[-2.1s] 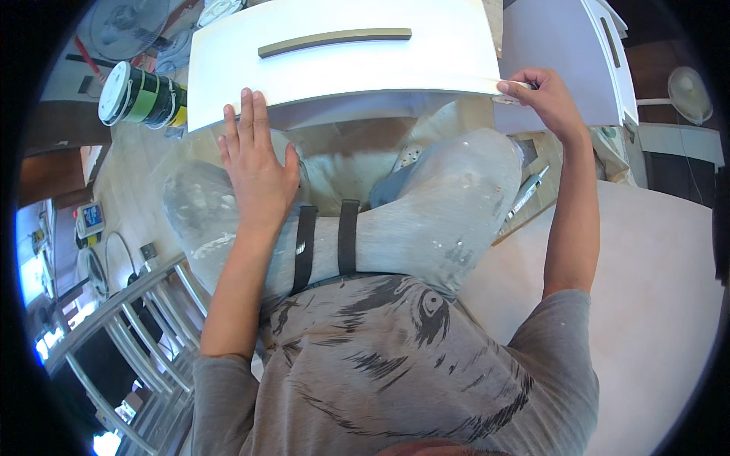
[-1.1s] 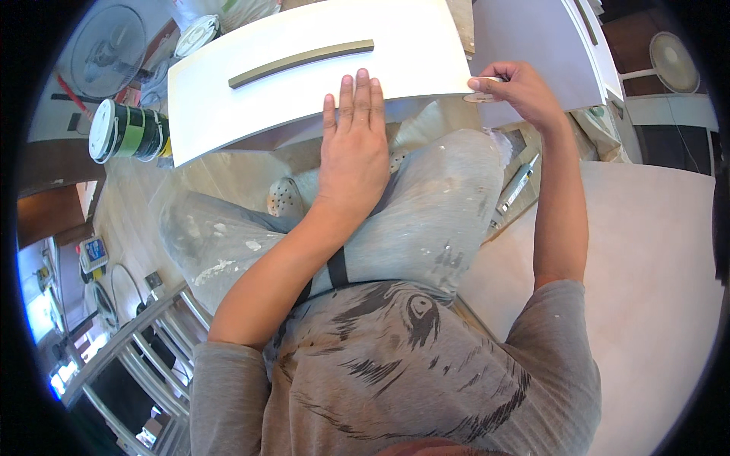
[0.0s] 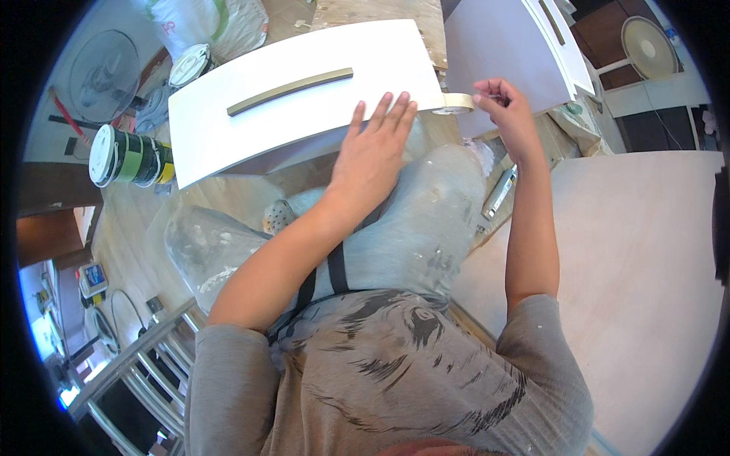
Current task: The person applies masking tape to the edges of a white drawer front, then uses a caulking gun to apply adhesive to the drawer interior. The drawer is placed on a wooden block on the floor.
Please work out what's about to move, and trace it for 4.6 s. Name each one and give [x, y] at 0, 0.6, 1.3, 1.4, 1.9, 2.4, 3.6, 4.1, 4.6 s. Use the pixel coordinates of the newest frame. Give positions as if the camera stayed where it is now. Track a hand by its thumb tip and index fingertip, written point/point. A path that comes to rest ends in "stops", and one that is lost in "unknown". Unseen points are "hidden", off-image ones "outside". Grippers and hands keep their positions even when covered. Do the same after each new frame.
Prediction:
masking tape roll: [454, 104] [454, 104] [454, 104] [454, 104] [454, 104] [445, 100] [466, 86] [465, 86] [453, 81]
small dark cutter blade: hidden [447, 118] [507, 154] [509, 150] [478, 127] [430, 100] stops
left hand: [392, 145]/[412, 103] [245, 184]/[215, 144] [431, 124]/[445, 91] [441, 131]/[442, 97] [467, 158]/[462, 136] [438, 121]/[420, 92] [430, 109]/[419, 100] [431, 105]/[420, 99] [441, 105]/[430, 107]
right hand: [475, 98]/[476, 89] [427, 126]/[416, 98] [491, 157]/[498, 128] [495, 152]/[497, 126] [470, 126]/[476, 104] [472, 88]/[463, 84] [465, 77]/[463, 73] [463, 78]/[463, 74] [446, 83]/[445, 77]

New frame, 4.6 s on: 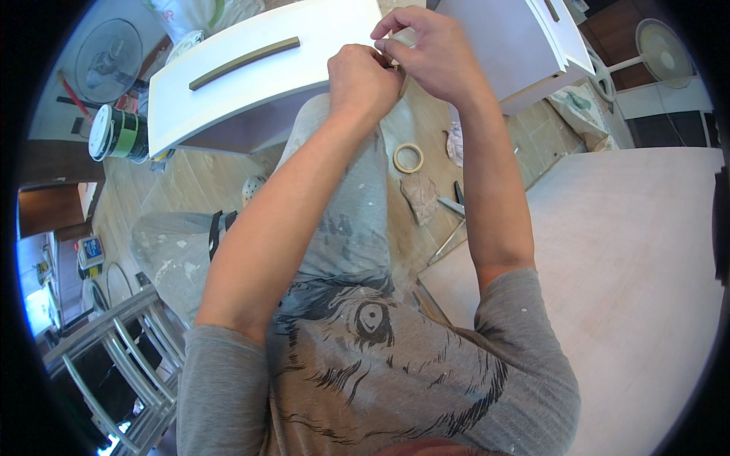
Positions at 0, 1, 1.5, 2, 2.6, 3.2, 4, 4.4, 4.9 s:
masking tape roll: [406, 43] [427, 44] [430, 47] [428, 45] [416, 42] [457, 37] [415, 98] [437, 104] [425, 197]
small dark cutter blade: [388, 60] [386, 65] [385, 61] [389, 63] [392, 67] [393, 69] [205, 140] [203, 166] [247, 175]
left hand: [394, 70]/[385, 73] [385, 71]/[383, 63] [387, 69]/[381, 61] [389, 68]/[386, 61] [389, 64]/[387, 64] [389, 65]/[388, 62] [197, 139]/[195, 131] [194, 169]/[191, 154] [240, 176]/[245, 156]
right hand: [386, 39]/[388, 34] [411, 39]/[414, 34] [415, 37]/[421, 35] [413, 34]/[417, 32] [401, 37]/[402, 34] [437, 35]/[443, 30] [404, 56]/[400, 76] [437, 69]/[426, 77] [429, 195]/[428, 189]

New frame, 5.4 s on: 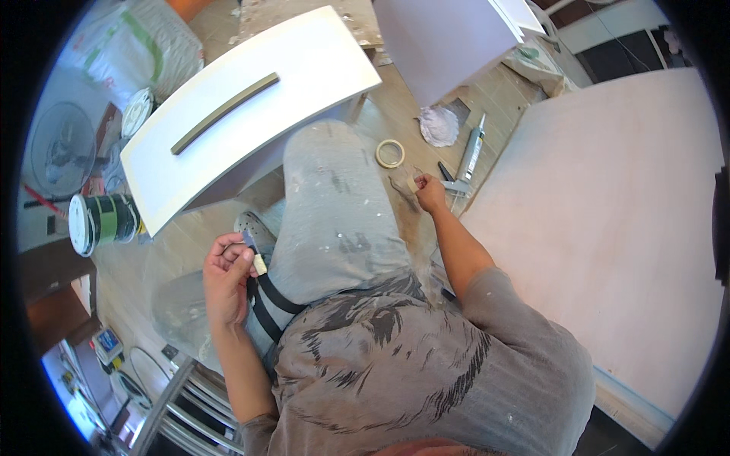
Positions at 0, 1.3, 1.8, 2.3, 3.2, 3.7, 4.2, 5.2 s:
masking tape roll: [415, 182] [388, 154] [388, 154] [388, 154] [388, 159] [453, 158] stops
small dark cutter blade: [251, 246] [328, 171] [427, 185] [377, 186] hidden hidden [463, 192] [455, 194]
thin masking tape roll: [390, 153] [390, 153] [390, 153] [390, 153] [390, 158] [453, 159] stops
left hand: [249, 250]/[242, 236] [337, 182]/[313, 153] [324, 221]/[305, 194] [356, 245]/[339, 192] [350, 256]/[333, 203] unknown
right hand: [418, 190]/[416, 182] [396, 175]/[387, 158] [427, 188]/[428, 183] [375, 193]/[383, 193] [397, 159]/[406, 160] [463, 166]/[468, 170] [461, 192]/[461, 192] [456, 200]/[459, 200]

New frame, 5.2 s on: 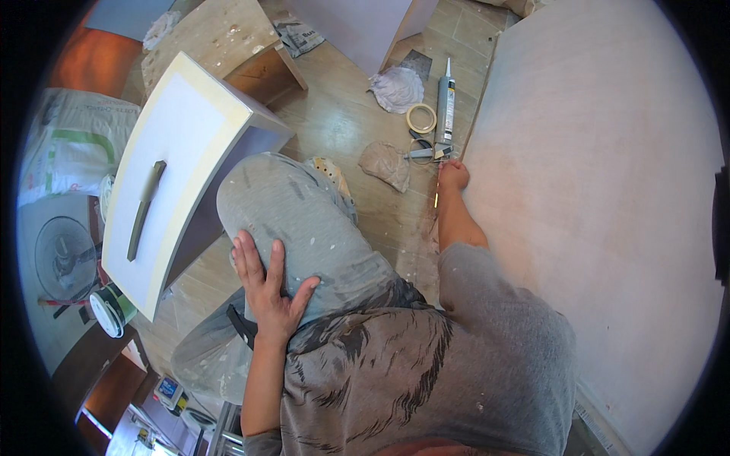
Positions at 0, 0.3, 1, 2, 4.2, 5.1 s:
left hand: [318, 280]/[278, 238] [309, 270]/[288, 252] [167, 312]/[196, 274] [109, 240]/[111, 233] [142, 244]/[139, 257] [142, 243]/[136, 257]
right hand: [444, 160]/[448, 158] [414, 132]/[414, 140] [200, 290]/[165, 263] [134, 148]/[151, 140] [171, 144]/[169, 114] [225, 155]/[216, 92]

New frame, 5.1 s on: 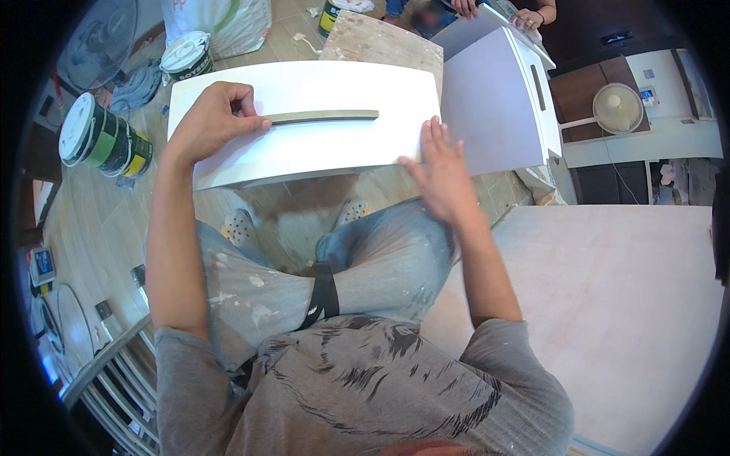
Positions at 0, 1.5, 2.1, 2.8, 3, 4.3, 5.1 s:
right hand: [402, 159]/[430, 122] [427, 150]/[427, 132] [435, 132]/[435, 129] [430, 129]/[433, 130] [430, 128]/[433, 129] [429, 128]/[433, 129] [437, 125]/[439, 124]

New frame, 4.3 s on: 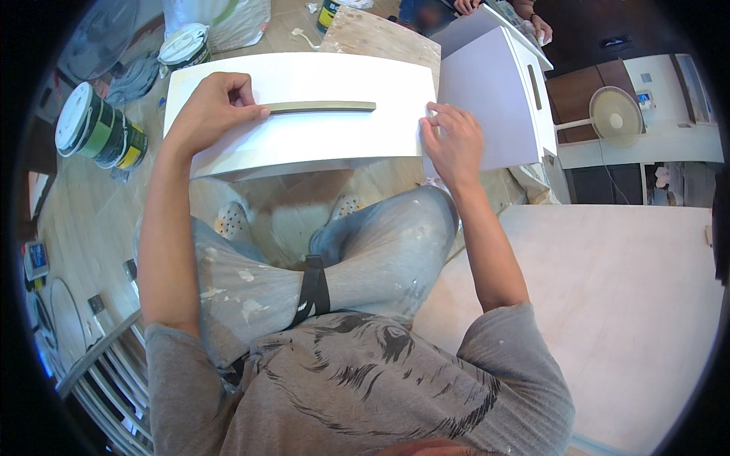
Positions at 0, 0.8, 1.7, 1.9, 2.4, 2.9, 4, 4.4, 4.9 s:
left hand: [265, 113]/[239, 113] [266, 112]/[241, 113] [266, 112]/[241, 113] [266, 113]/[242, 113] [225, 117]/[231, 105] [247, 158]/[223, 122] [323, 190]/[307, 154] [314, 170]/[306, 131] [310, 164]/[299, 134]
right hand: [425, 123]/[429, 124] [434, 121]/[435, 120] [426, 125]/[431, 126] [403, 126]/[408, 126] [276, 183]/[291, 133] [351, 177]/[352, 123] [354, 186]/[365, 186] stops

